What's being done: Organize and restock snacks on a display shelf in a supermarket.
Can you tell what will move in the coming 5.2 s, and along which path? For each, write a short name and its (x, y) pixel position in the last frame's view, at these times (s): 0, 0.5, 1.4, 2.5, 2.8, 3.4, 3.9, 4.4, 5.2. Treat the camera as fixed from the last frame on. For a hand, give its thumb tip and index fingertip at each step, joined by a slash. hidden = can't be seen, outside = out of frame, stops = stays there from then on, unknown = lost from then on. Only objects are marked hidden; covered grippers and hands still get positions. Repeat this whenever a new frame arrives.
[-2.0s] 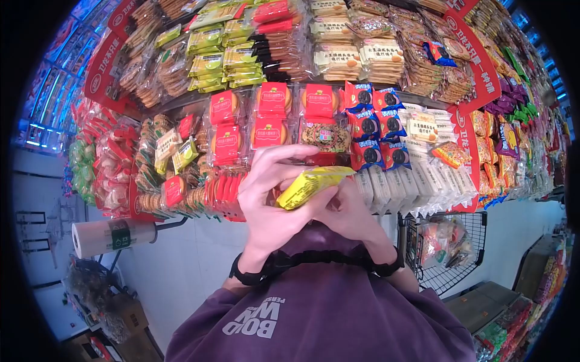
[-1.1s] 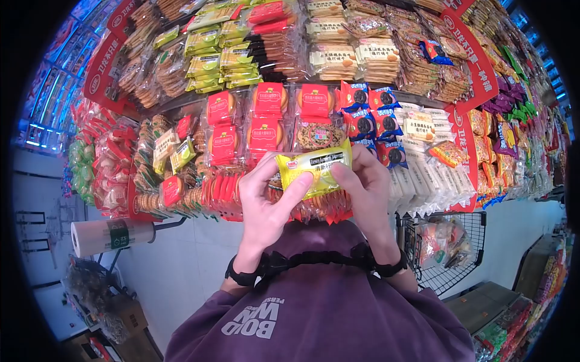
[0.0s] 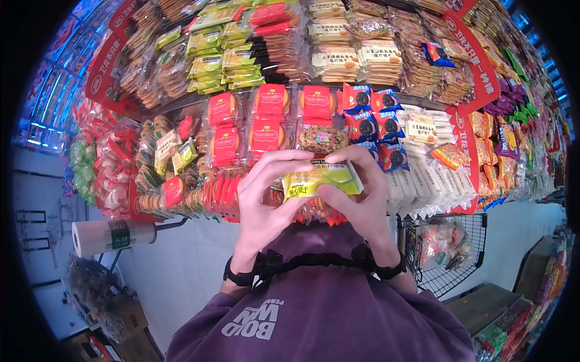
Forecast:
yellow lemon biscuit packet: (319, 180) (311, 187) (246, 197) (195, 204) (204, 197) (203, 190) (194, 198) (195, 201) (211, 55)
left hand: (314, 192)/(307, 165) (320, 209)/(297, 159) (231, 213)/(208, 175) (170, 217)/(156, 184) (167, 210)/(155, 193) (166, 202)/(157, 182) (172, 211)/(168, 193) (166, 208)/(168, 199) (158, 206)/(151, 193)
right hand: (317, 193)/(332, 159) (314, 208)/(324, 160) (231, 217)/(234, 179) (171, 220)/(177, 192) (178, 200)/(183, 187) (181, 189)/(187, 185) (157, 208)/(161, 190) (177, 214)/(171, 193) (200, 66)/(196, 55)

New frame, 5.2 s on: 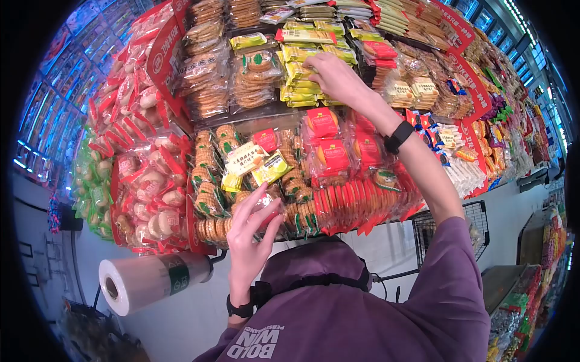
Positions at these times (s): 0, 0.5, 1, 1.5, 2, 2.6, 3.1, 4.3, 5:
yellow lemon biscuit packet: (247, 41) (247, 41) (243, 42) (246, 34) (296, 172) (321, 203) (325, 211) (316, 201) (310, 201)
left hand: (279, 218)/(276, 201) (297, 209)/(298, 192) (285, 205)/(283, 188) (276, 202)/(274, 186) (276, 193)/(261, 170) (306, 214)/(304, 195) (311, 221)/(311, 203) (317, 216)/(303, 195) (310, 215)/(299, 194)
right hand: (311, 76)/(308, 65) (307, 70)/(308, 55) (254, 46)/(253, 41) (250, 39)/(250, 22) (310, 188)/(298, 154) (324, 208)/(330, 192) (332, 218)/(334, 201) (326, 208)/(332, 186) (329, 198)/(331, 181)

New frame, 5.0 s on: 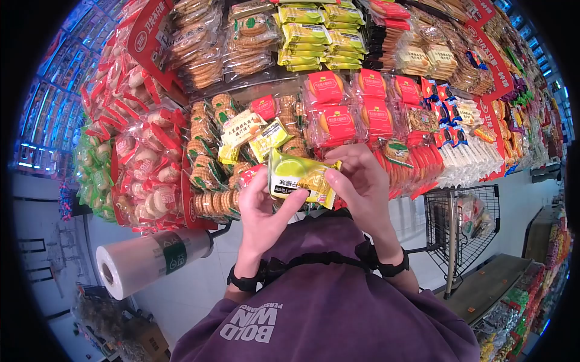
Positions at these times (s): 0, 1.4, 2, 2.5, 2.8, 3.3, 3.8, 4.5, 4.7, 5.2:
yellow lemon biscuit packet: (303, 178) (308, 175) (312, 188) (320, 191) (313, 172) (305, 174) (296, 167) (312, 172) (318, 168) (331, 182)
left hand: (304, 194)/(292, 169) (298, 185)/(280, 156) (325, 208)/(303, 159) (334, 208)/(314, 164) (310, 189)/(284, 144) (320, 210)/(299, 146) (305, 191)/(301, 166) (295, 185)/(313, 155) (300, 184)/(300, 146) (323, 191)/(315, 155)
right hand: (326, 174)/(329, 154) (343, 155)/(334, 160) (329, 160)/(318, 167) (334, 162)/(321, 164) (345, 162)/(333, 153) (316, 198)/(309, 177) (321, 190)/(311, 188) (312, 194)/(340, 155) (321, 194)/(348, 148) (339, 179)/(326, 150)

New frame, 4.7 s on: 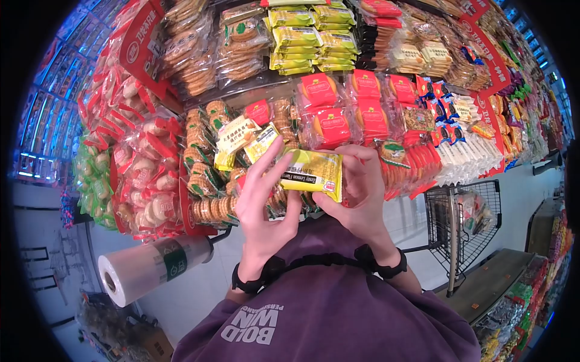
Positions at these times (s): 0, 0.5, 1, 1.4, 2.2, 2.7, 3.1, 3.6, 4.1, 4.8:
yellow lemon biscuit packet: (311, 174) (324, 187) (304, 169) (316, 35) (334, 12) (331, 18) stops
cream and red soda cracker packet: (295, 2) (295, 2) (295, 2) (295, 2) (295, 2) (295, 2) (295, 2) (295, 2) (293, 1) (267, 34)
left hand: (293, 190)/(291, 153) (317, 196)/(307, 160) (300, 176)/(289, 152) (276, 177)/(271, 150) (269, 170)/(266, 150) (257, 169)/(256, 149) (260, 167)/(261, 150) (258, 168)/(259, 152) (260, 166)/(261, 151) (253, 170)/(250, 148)
right hand: (315, 199)/(340, 153) (332, 183)/(318, 155) (318, 187)/(302, 157) (327, 44)/(316, 19) (342, 9)/(332, 1) (343, 17)/(334, 1) (306, 31)/(296, 11) (308, 36)/(303, 17) (302, 7)/outside (290, 40)/(287, 10)

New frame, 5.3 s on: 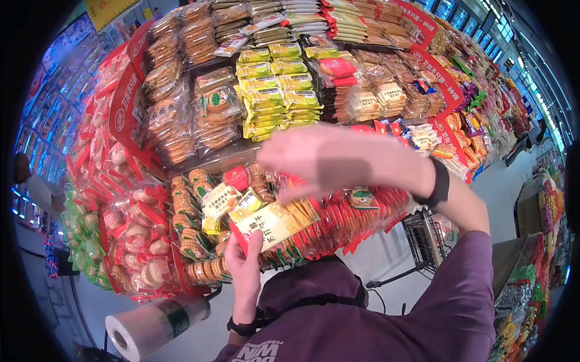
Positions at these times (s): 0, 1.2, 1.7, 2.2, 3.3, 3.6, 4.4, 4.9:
cream and red soda cracker packet: (275, 224) (296, 199) (319, 188) (301, 196) (275, 201) (268, 202) (438, 189) (464, 186)
yellow lemon biscuit packet: (323, 52) (312, 32) (310, 45) (256, 54) (255, 65) stops
left hand: (258, 234)/(256, 223) (277, 218)/(269, 208) (300, 207)/(291, 199) (286, 216)/(280, 209) unknown
right hand: (288, 196)/(276, 165) (316, 39)/(304, 22) (314, 52)/(302, 30) (276, 58)/(262, 45) unknown

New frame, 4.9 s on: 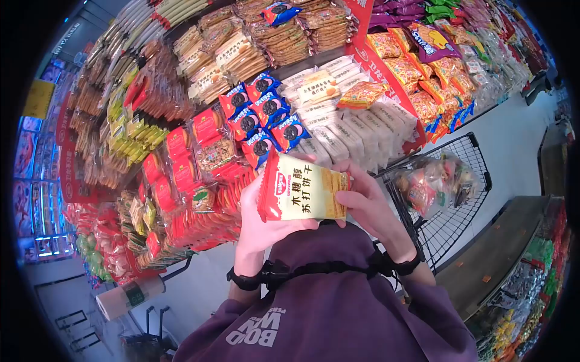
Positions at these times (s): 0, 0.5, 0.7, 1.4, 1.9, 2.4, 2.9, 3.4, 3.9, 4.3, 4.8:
cream and red soda cracker packet: (304, 190) (310, 171) (310, 162) (196, 197) (155, 204) (151, 209) (158, 199) (158, 206) (158, 209) (162, 209) (148, 209)
left hand: (313, 222)/(292, 168) (290, 173)/(316, 153) (288, 172)/(297, 155) (189, 212)/(181, 200) (158, 217)/(151, 206) (150, 215)/(131, 195) (143, 209)/(136, 194) (144, 218)/(139, 207) (151, 220)/(142, 209) (155, 222)/(144, 212) (149, 218)/(141, 205)
right hand: (335, 196)/(331, 175) (337, 210)/(343, 196) (326, 204)/(330, 190) (218, 202)/(207, 190) (171, 227)/(158, 194) (169, 223)/(144, 194) (175, 202)/(177, 193) (181, 203)/(179, 189) (178, 206)/(177, 186) (188, 208)/(180, 191) (165, 214)/(140, 192)

